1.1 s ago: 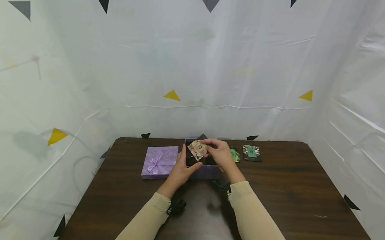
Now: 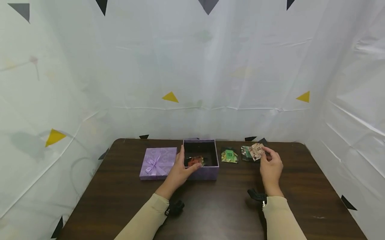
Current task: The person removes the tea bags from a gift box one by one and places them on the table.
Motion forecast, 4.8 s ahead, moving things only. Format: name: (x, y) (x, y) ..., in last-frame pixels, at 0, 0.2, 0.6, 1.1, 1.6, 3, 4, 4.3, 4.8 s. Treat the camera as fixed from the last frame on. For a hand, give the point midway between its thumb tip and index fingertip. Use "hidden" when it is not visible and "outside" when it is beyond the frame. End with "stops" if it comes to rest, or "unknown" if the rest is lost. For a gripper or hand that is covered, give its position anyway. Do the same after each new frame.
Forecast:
beige patterned tea bag: (257, 150) (266, 151) (270, 156) (269, 156) (270, 156) hidden (272, 156) stops
right hand: (260, 148) (268, 149) (271, 154) (267, 158) (265, 158) (258, 144) (203, 139) (204, 141) (200, 148)

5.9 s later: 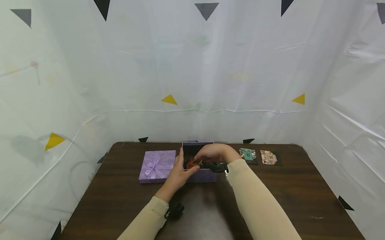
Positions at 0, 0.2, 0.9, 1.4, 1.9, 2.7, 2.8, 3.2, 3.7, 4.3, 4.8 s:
red patterned tea bag: (192, 163) (192, 163) (197, 154) (208, 150) (231, 157) (233, 176) stops
right hand: (196, 159) (197, 159) (200, 151) (208, 146) (230, 148) (234, 167) (234, 167) (233, 169) (232, 169) (238, 164) (244, 160)

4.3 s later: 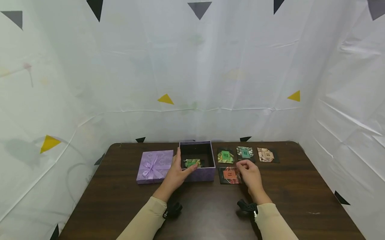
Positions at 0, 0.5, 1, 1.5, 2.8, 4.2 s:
right hand: (235, 162) (241, 158) (219, 150) (199, 143) (194, 152) (192, 156)

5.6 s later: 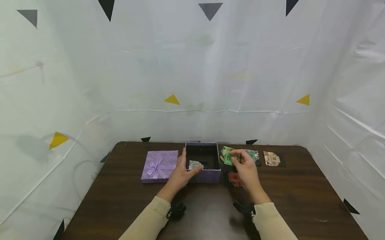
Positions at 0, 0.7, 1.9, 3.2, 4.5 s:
green patterned tea bag: (229, 156) (255, 170) (257, 176) stops
right hand: (231, 153) (256, 162) (254, 169) (261, 167) (204, 147)

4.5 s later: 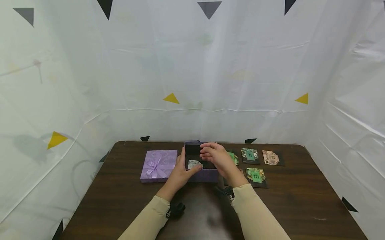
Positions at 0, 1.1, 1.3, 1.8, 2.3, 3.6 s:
white patterned tea bag: (194, 164) (194, 164) (194, 164) (190, 166) (191, 162) (204, 142)
right hand: (203, 146) (195, 153) (195, 156) (197, 165) (197, 160) (204, 144)

